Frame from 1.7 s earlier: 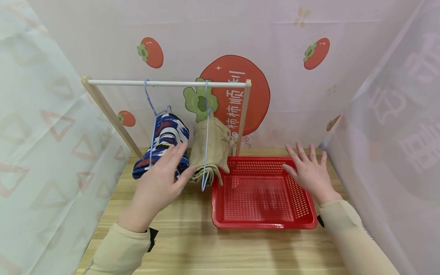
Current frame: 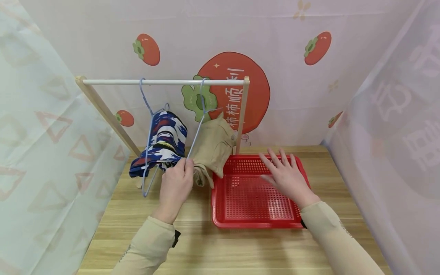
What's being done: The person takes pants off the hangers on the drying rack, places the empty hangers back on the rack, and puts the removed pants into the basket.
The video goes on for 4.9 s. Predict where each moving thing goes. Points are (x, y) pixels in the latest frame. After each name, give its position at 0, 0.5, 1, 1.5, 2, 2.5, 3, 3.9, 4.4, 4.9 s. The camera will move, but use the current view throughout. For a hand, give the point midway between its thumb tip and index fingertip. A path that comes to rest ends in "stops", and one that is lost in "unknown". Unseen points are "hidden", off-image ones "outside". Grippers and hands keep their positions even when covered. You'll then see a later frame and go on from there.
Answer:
light blue hanger: (199, 130) (197, 130) (193, 128) (189, 127) (186, 127) (186, 127) (185, 126) (180, 123) (179, 122) (175, 128)
left hand: (185, 166) (183, 164) (180, 161) (175, 163) (176, 164) (174, 165) (172, 162) (168, 161) (166, 166) (159, 177)
right hand: (258, 167) (241, 173) (222, 176) (202, 178) (200, 171) (205, 169) (213, 173) (218, 170) (218, 171) (217, 177)

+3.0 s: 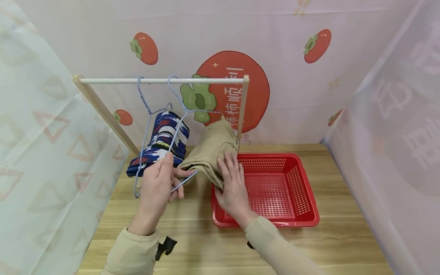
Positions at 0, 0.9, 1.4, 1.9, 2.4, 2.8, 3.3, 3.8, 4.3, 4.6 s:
khaki pants: (214, 149) (212, 146) (212, 144) (211, 149) (213, 155) (214, 156) (215, 157) (219, 157) (222, 158) (225, 158)
light blue hanger: (184, 126) (179, 123) (179, 122) (175, 128) (176, 132) (177, 133) (178, 134) (181, 136) (185, 139) (185, 139)
left hand: (172, 163) (168, 162) (166, 168) (159, 178) (151, 185) (149, 186) (147, 184) (161, 180) (165, 178) (166, 179)
right hand: (213, 174) (219, 171) (218, 172) (217, 177) (219, 175) (219, 172) (221, 166) (225, 159) (228, 153) (229, 153)

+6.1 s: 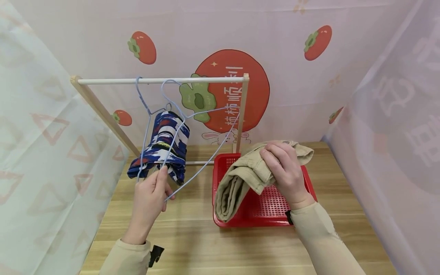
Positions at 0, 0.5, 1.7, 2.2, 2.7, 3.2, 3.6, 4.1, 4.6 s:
khaki pants: (253, 172) (252, 173) (244, 172) (241, 170) (240, 169) (242, 162) (246, 165) (259, 163) (269, 147)
light blue hanger: (187, 134) (188, 128) (183, 129) (178, 129) stops
left hand: (163, 180) (164, 173) (170, 177) (180, 188) (217, 195) (201, 167) (203, 154) (219, 148) (230, 127)
right hand: (262, 154) (261, 156) (249, 156) (246, 154) (247, 152) (257, 145) (272, 148) (285, 148) (302, 127)

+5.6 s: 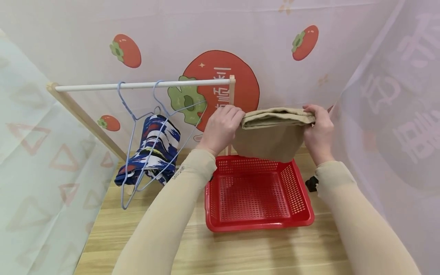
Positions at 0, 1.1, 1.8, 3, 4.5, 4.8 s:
khaki pants: (272, 133) (266, 154) (252, 175) (249, 196) (239, 203) (239, 203)
left hand: (236, 114) (232, 148) (230, 186) (221, 217) (141, 142) (129, 140)
right hand: (307, 112) (297, 144) (284, 179) (280, 209) (266, 180) (262, 178)

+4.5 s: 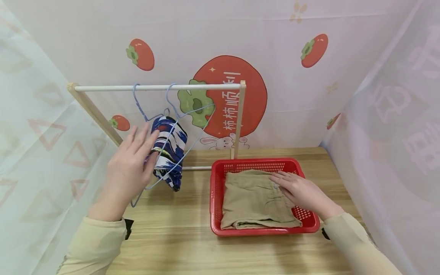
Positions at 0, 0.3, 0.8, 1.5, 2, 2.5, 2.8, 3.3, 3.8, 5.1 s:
light blue hanger: (176, 134) (176, 134) (176, 134) (176, 134) (176, 134) (176, 134) (176, 134) (186, 132) (202, 133) (219, 126)
light blue hanger: (147, 125) (147, 125) (148, 134) (149, 135) (152, 134) (157, 135) (160, 134) (161, 134) (154, 135) (153, 134)
left hand: (152, 141) (141, 140) (144, 144) (148, 152) (158, 161) (162, 168) (164, 169) (163, 169) (152, 170) (137, 167)
right hand: (272, 185) (268, 182) (261, 178) (242, 173) (218, 171) (193, 166) (181, 165) (180, 165) (202, 164) (237, 152)

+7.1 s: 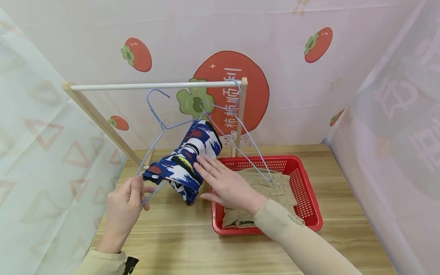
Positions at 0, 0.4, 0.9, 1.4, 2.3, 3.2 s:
blue patterned pants: (188, 159) (194, 155) (197, 151) (195, 151) (202, 151) (203, 153)
left hand: (139, 186) (145, 187) (148, 188) (145, 188) stops
right hand: (194, 182) (181, 183) (179, 172) (192, 177) (200, 172) (210, 164)

